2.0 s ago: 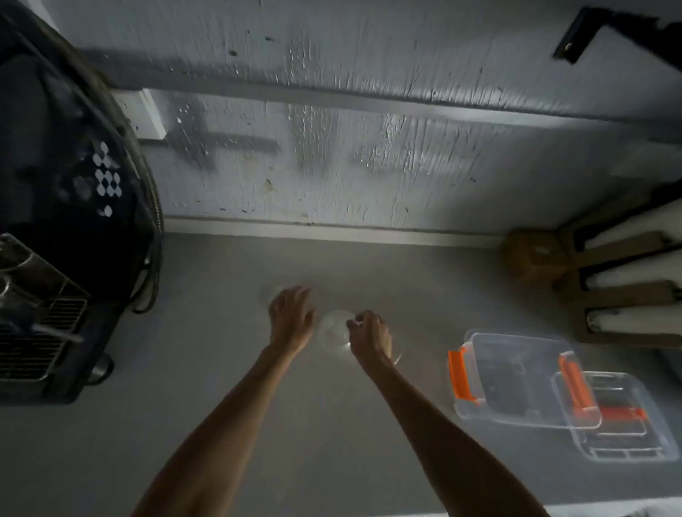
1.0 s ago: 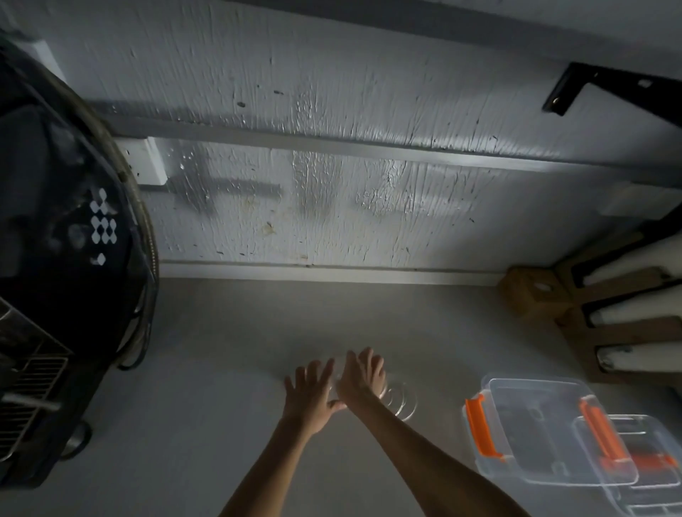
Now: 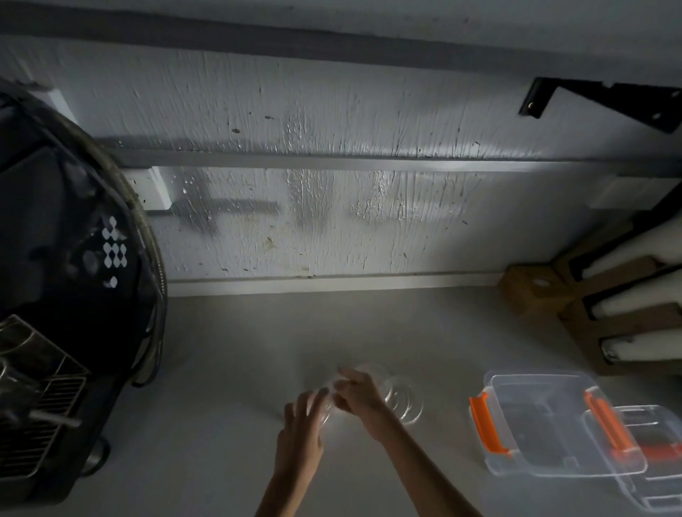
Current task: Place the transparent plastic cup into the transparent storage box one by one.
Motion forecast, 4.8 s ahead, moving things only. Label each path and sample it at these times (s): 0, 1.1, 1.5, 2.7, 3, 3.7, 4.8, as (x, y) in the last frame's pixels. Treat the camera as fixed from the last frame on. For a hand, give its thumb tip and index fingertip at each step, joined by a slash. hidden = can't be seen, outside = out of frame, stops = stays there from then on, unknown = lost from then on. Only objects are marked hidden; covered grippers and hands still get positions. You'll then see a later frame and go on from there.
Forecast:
small transparent plastic cup: (323, 406) (272, 480) outside outside outside outside (521, 507)
left hand: (316, 431)/(328, 393) (284, 493)/(258, 450) (300, 502)/(304, 493) outside outside outside (494, 478)/(501, 473)
right hand: (338, 392)/(329, 381) (340, 448)/(329, 442) (347, 502)/(337, 491) outside outside outside (531, 510)/(512, 497)

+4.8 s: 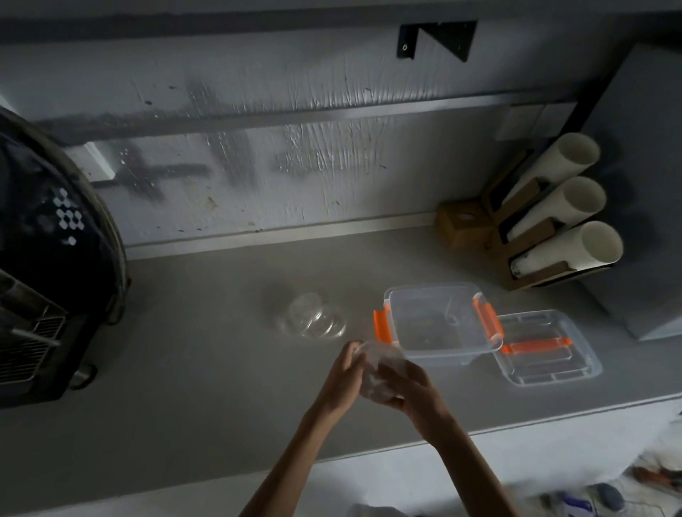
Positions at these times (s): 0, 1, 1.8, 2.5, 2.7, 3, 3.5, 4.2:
small transparent plastic cup: (379, 370) (441, 342) (325, 376) (321, 375) (320, 375) (317, 376) (322, 381) (322, 381)
clear storage box with orange latches: (438, 323) (366, 379) (347, 373) (344, 368) (343, 367) (343, 367) (345, 372) (345, 373)
left hand: (363, 354)/(370, 350) (320, 421)/(297, 372) (299, 385)/(277, 362) (299, 381)/(273, 361) (302, 379)/(275, 362) (301, 381)/(274, 361) (303, 380)/(271, 369) (290, 320)/(269, 328)
right hand: (379, 368)/(374, 364) (450, 350)/(445, 343) (323, 374)/(333, 361) (325, 366)/(348, 359) (326, 360)/(342, 369) (326, 357)/(330, 365) (332, 364)/(337, 371) (296, 303)/(319, 293)

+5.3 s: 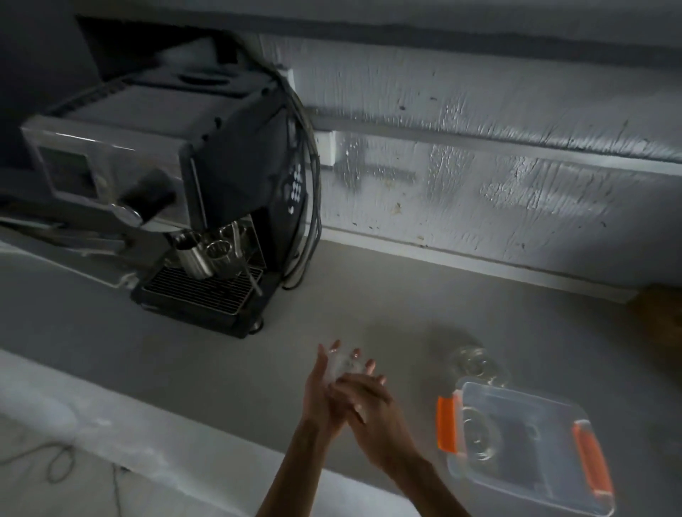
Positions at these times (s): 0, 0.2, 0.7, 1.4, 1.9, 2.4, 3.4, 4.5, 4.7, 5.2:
small transparent plastic cup: (344, 369) (333, 389) (357, 434) (364, 462) (362, 459) (358, 467) (482, 421) (484, 439) stops
clear storage box with orange latches: (524, 446) (524, 446) (524, 446) (524, 446) (524, 446) (524, 446) (523, 444) (532, 450) (532, 452) (523, 460)
left hand: (326, 345)/(348, 342) (306, 348)/(348, 360) (362, 443)/(356, 429) (358, 466)/(353, 437) (363, 467)/(347, 437) (351, 457)/(346, 441) (485, 449)/(452, 392) (461, 455)/(467, 393) (456, 459)/(468, 393) (465, 431)/(455, 394)
right hand: (345, 401)/(332, 388) (333, 400)/(340, 353) (363, 440)/(369, 430) (383, 474)/(382, 449) (372, 487)/(382, 443) (375, 476)/(375, 462) (504, 421)/(497, 438) (498, 438)/(499, 439) (498, 433)/(499, 434) (523, 444)/(512, 445)

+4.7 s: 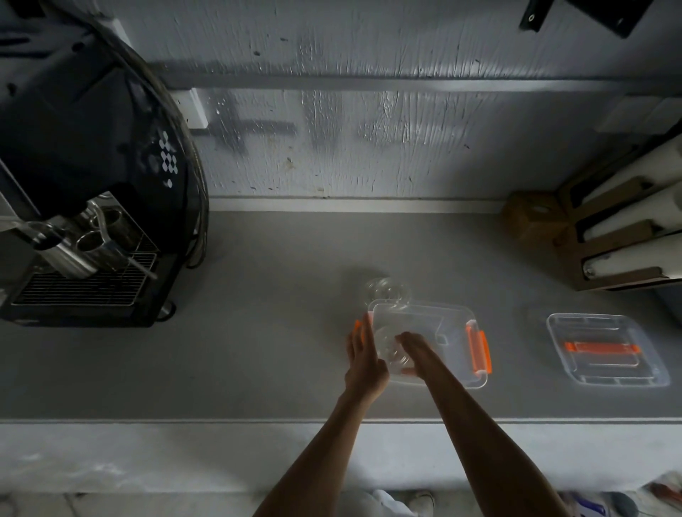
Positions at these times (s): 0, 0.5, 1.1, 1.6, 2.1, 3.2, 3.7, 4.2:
small transparent plastic cup: (387, 293) (387, 293) (390, 296) (384, 295) (340, 281) (298, 361) (302, 378) (301, 382)
left hand: (365, 368)/(368, 313) (369, 344)/(358, 317) (380, 289)/(367, 284) (382, 295)/(368, 284) (326, 267)/(335, 266) (289, 358)/(288, 351) (283, 382)/(289, 369) (288, 384)/(284, 372)
right hand: (400, 338)/(404, 340) (418, 340)/(411, 345) (405, 285)/(419, 283) (392, 291)/(397, 287) (346, 274)/(347, 267) (301, 369)/(303, 350) (308, 392)/(317, 355) (308, 397)/(314, 366)

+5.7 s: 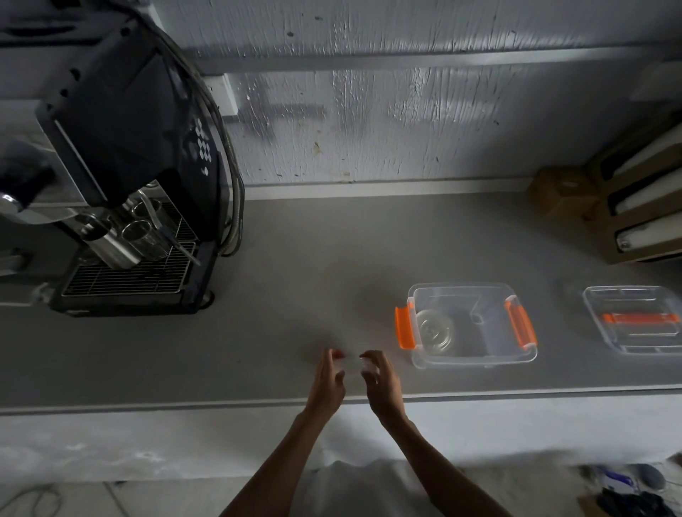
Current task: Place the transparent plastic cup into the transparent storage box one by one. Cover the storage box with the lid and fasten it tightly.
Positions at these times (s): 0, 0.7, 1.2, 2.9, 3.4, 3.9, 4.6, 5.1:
small transparent plastic cup: (354, 366) (357, 356) (459, 323) (437, 326) stops
left hand: (348, 364)/(341, 356) (351, 354)/(349, 346) (438, 342)/(398, 303) (454, 349)/(407, 303) (452, 349)/(409, 304) (451, 350)/(404, 302) (602, 305)/(597, 290) (641, 342)/(617, 332)
right hand: (366, 373)/(363, 359) (368, 359)/(366, 353) (470, 327)/(472, 320) (447, 314)/(447, 320) unknown

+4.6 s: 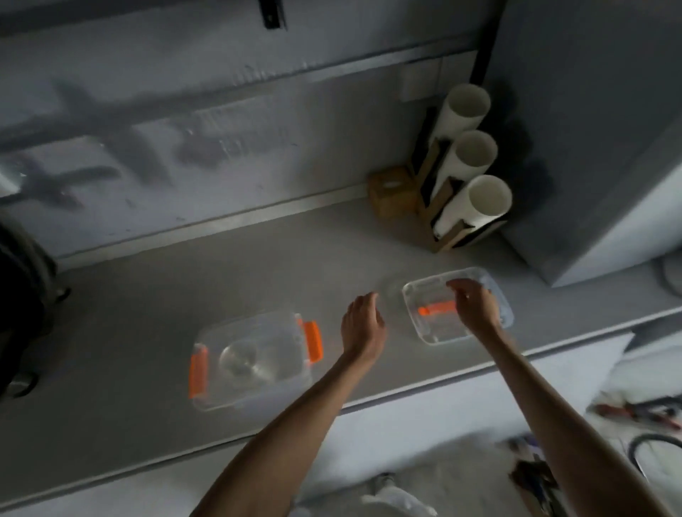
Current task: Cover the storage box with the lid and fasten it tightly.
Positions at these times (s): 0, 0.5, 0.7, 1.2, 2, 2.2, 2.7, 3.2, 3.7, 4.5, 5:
clear box lid with orange handle: (455, 306) (458, 306) (449, 312) (441, 314) (431, 292) (378, 266) (226, 248) (244, 346) (262, 347) (264, 351) (268, 352)
left hand: (372, 314)/(374, 297) (441, 335)/(429, 328) (428, 340)/(416, 329) (407, 348)/(410, 321) (382, 286)/(378, 272) (323, 261)/(320, 245) (156, 266)/(137, 247) (181, 354)/(170, 337) (205, 354)/(197, 341) (210, 358)/(203, 344) (218, 360)/(212, 329)
right hand: (461, 294)/(447, 286) (502, 331)/(502, 315) (501, 345)/(495, 321) (485, 336)/(498, 301) (487, 277)/(487, 271) (435, 247)/(428, 231) (280, 241)/(279, 223) (288, 327)/(291, 310) (302, 328)/(310, 311) (303, 324)/(311, 323) (303, 326)/(319, 302)

